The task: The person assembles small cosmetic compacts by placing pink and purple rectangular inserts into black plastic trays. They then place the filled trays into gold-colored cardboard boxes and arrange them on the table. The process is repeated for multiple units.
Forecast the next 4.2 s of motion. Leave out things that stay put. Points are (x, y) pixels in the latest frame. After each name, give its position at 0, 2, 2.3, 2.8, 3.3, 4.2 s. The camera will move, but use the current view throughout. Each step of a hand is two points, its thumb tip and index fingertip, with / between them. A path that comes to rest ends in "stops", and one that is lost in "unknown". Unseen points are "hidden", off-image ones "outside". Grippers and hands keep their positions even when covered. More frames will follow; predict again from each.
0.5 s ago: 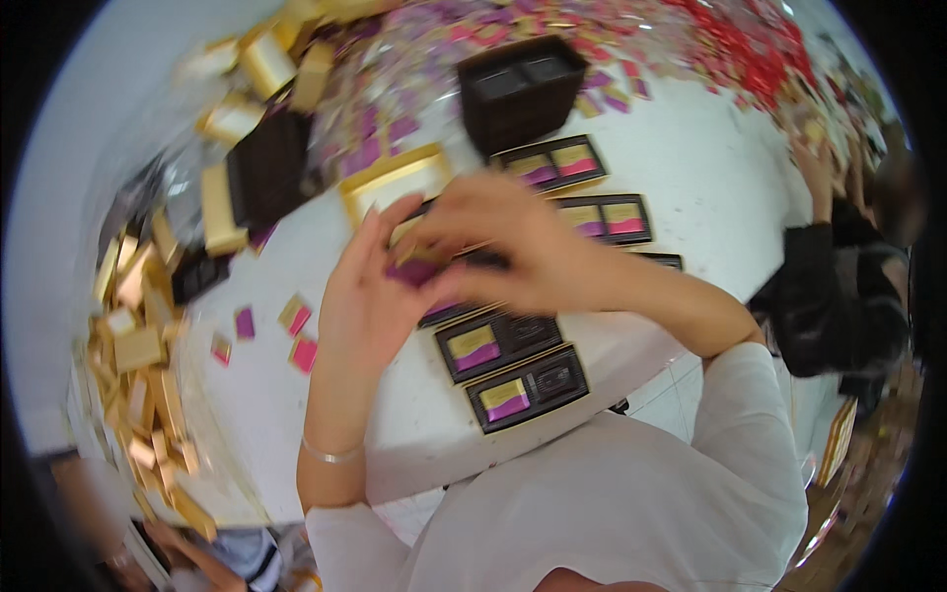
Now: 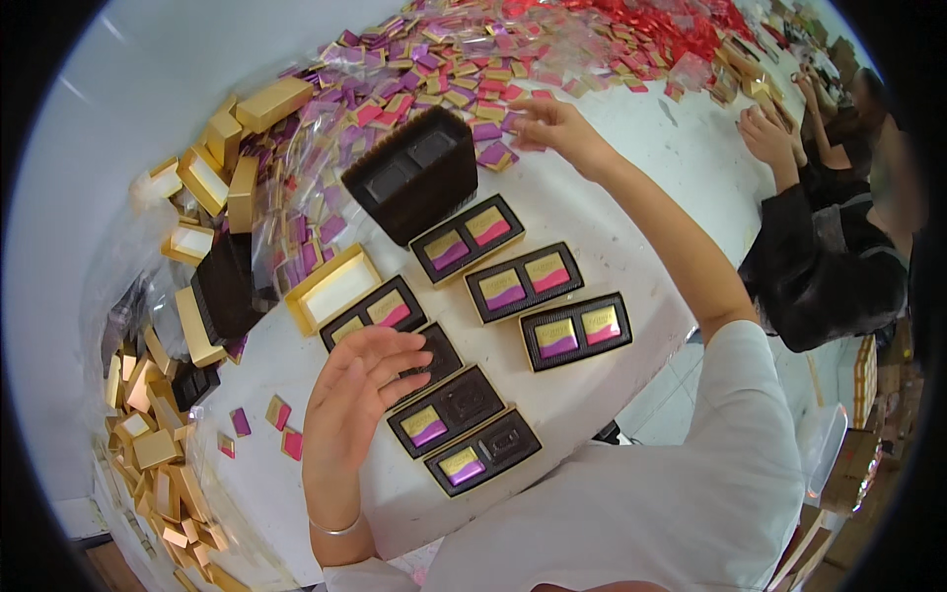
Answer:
pink and gold rectangular insert: hidden (442, 381) (463, 456) (449, 396) (429, 354) (424, 361)
pink and gold rectangular insert: hidden (439, 398) (417, 477) (390, 448) (365, 421) (436, 467)
pink and gold rectangular insert: hidden (447, 429) (415, 494) (393, 468) (376, 439) (442, 485)
left hand: (353, 363)/(391, 333) (427, 396)/(455, 353) (420, 445)/(456, 416) (405, 419)/(424, 426) (323, 374)/(372, 367) (386, 411)/(457, 407)
right hand: (518, 122)/(511, 112) (471, 384)/(445, 366) (494, 434)/(471, 429) (488, 407)/(468, 402) (431, 348)/(434, 346) (467, 464)/(435, 459)

